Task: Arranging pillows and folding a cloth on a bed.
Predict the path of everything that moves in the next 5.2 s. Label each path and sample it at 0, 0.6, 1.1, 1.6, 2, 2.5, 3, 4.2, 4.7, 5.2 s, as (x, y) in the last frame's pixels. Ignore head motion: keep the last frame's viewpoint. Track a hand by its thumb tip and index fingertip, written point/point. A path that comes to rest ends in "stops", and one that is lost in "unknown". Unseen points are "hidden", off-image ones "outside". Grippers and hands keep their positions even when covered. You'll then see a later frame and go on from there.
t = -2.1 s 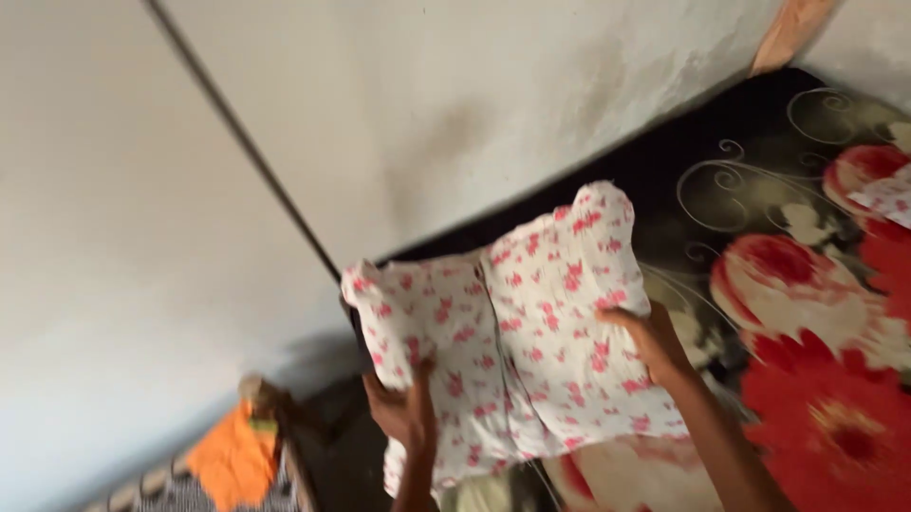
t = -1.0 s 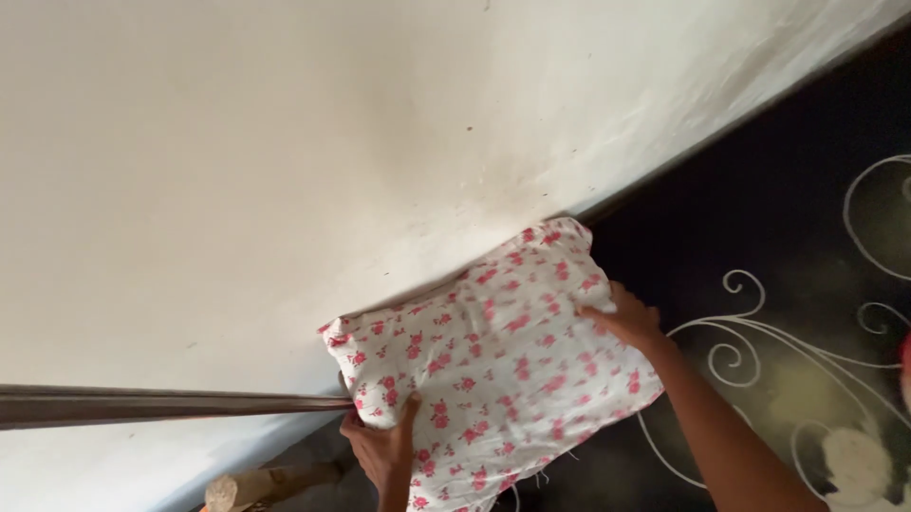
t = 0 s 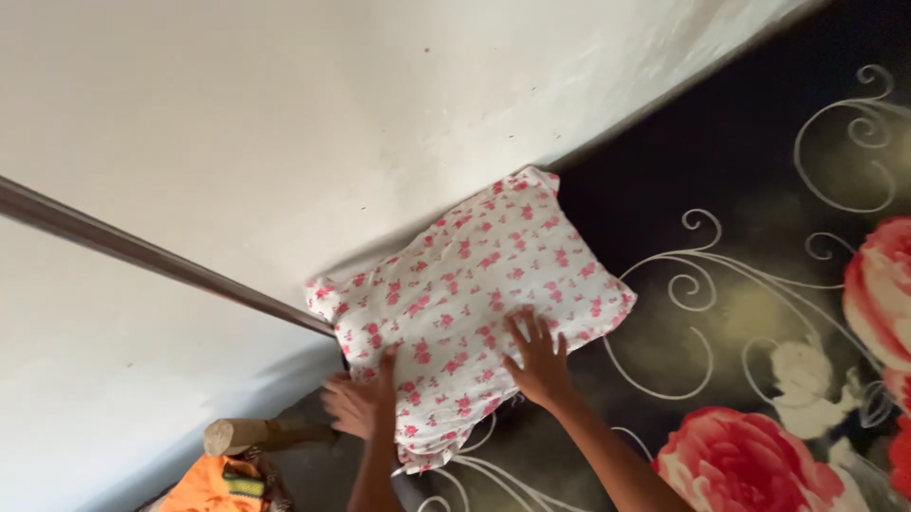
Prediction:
white pillow with pink flowers: (463, 306) (480, 331) (480, 331) (480, 331) hidden hidden hidden hidden hidden hidden
left hand: (394, 350)/(339, 370) (481, 409)/(436, 331) (665, 357)/(650, 264) outside unknown
right hand: (505, 357)/(513, 316) (521, 364)/(534, 318) (665, 370)/(733, 317) unknown

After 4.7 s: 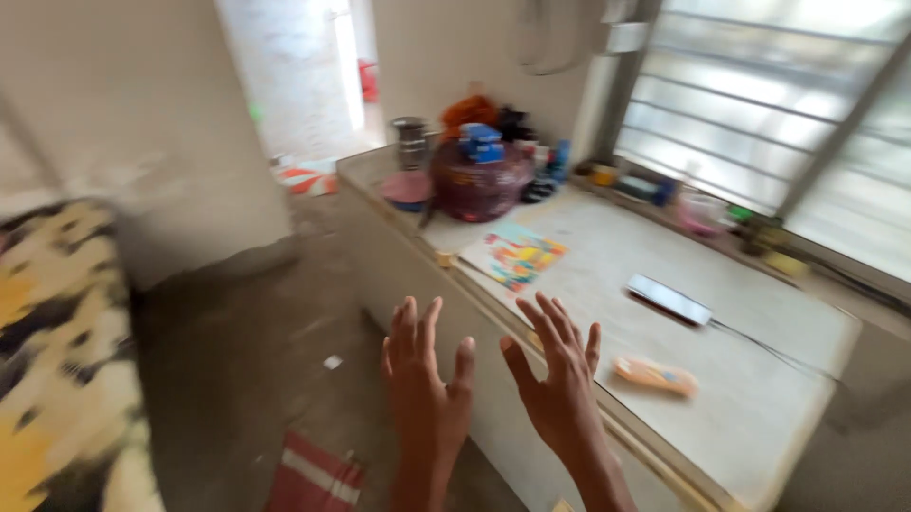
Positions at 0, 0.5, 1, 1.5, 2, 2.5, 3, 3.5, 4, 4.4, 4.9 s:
red striped cartoon pillow: outside outside outside outside outside outside outside outside (36, 241) (49, 250) (50, 231)
left hand: (466, 339)/(430, 299) (312, 234)/(275, 216) (181, 193)/(138, 180) (141, 138)/(103, 127) (92, 129)/(55, 124) (18, 146)/outside (4, 179)/outside (5, 259)/outside (1, 263)/outside (19, 263)/(20, 283) (15, 229)/(10, 250)
right hand: (504, 342)/(518, 301) (353, 231)/(358, 202) (232, 190)/(233, 165) (176, 136)/(173, 120) (113, 119)/(105, 107) (65, 124)/(55, 113) (44, 163)/(31, 158) (48, 203)/(32, 191) (29, 193)/(30, 189) (55, 201)/(65, 214) (51, 186)/(54, 200)

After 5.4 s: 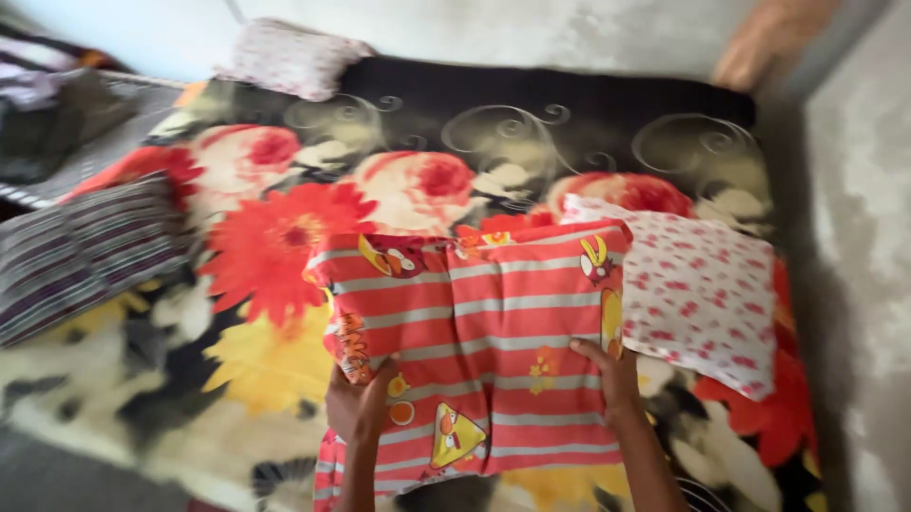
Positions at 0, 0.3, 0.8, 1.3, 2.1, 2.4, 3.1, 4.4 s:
red striped cartoon pillow: (477, 356) (324, 360) (56, 398) outside outside outside outside (100, 37)
left hand: (398, 360)/(367, 361) (200, 398)/(175, 401) outside outside outside outside outside outside/(21, 1)
right hand: (578, 347)/(580, 339) (417, 331)/(426, 315) (126, 324)/(152, 303) outside outside outside outside (61, 14)/(88, 24)

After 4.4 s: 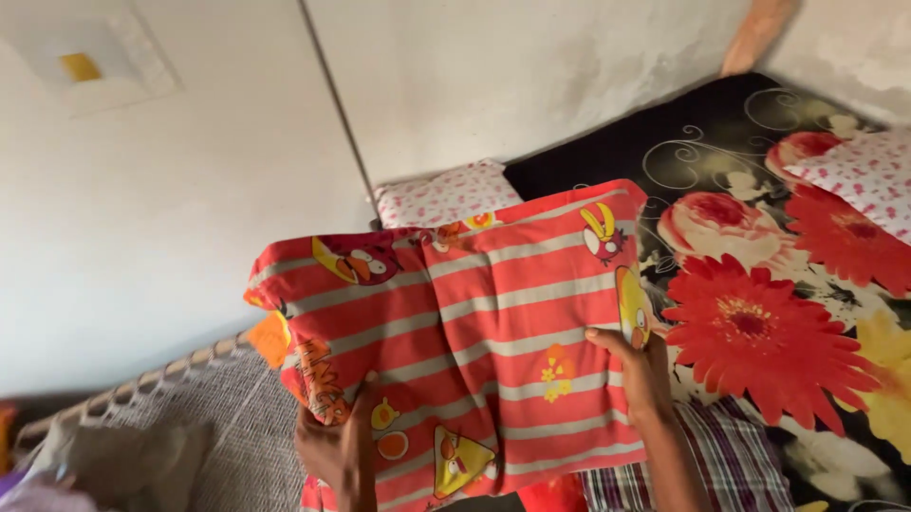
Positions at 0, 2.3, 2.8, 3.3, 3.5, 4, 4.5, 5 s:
red striped cartoon pillow: (463, 348) (562, 162) (553, 185) (554, 170) stops
left hand: (375, 378)/(338, 381) (515, 175)/(508, 183) unknown
right hand: (596, 336)/(605, 326) (592, 117)/(604, 121) (588, 144)/(606, 139) (586, 148)/(600, 146) (582, 151)/(598, 147) (559, 171)/(575, 168) (556, 193)/(577, 188) (608, 160)/(637, 157)

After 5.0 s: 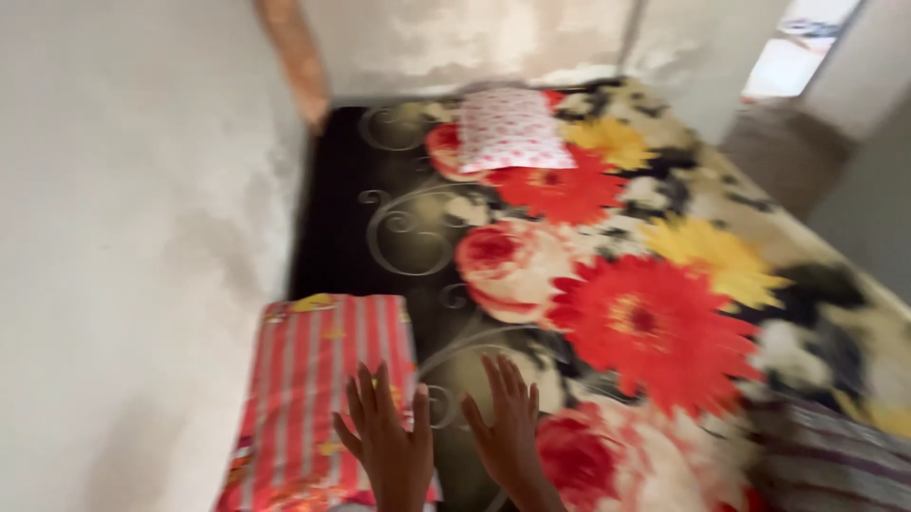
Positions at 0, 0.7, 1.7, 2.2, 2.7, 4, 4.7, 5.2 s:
left hand: (423, 391)/(379, 365) outside outside outside outside outside outside outside
right hand: (465, 400)/(490, 358) outside outside unknown

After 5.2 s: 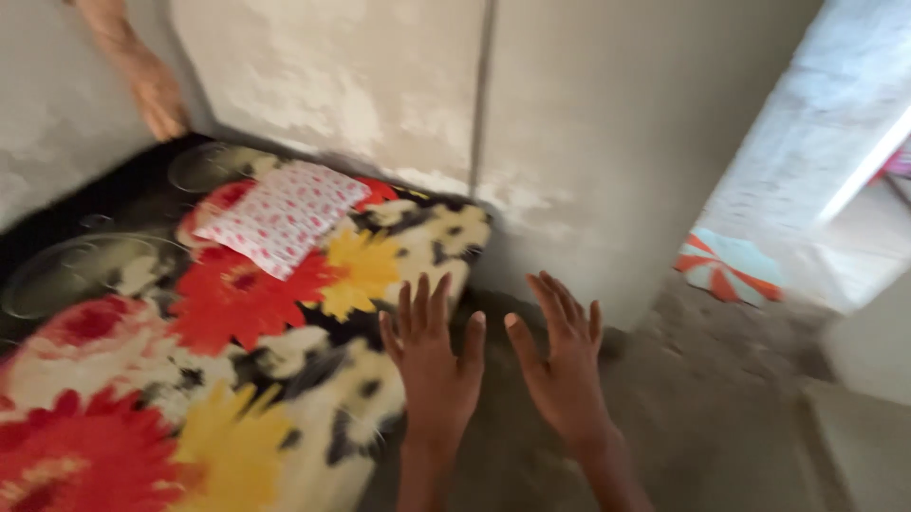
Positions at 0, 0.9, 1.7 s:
left hand: (478, 317)/(445, 275) (372, 145)/(349, 132) (323, 142)/(303, 136)
right hand: (512, 321)/(533, 278) (402, 132)/(404, 113) (337, 131)/(337, 121)

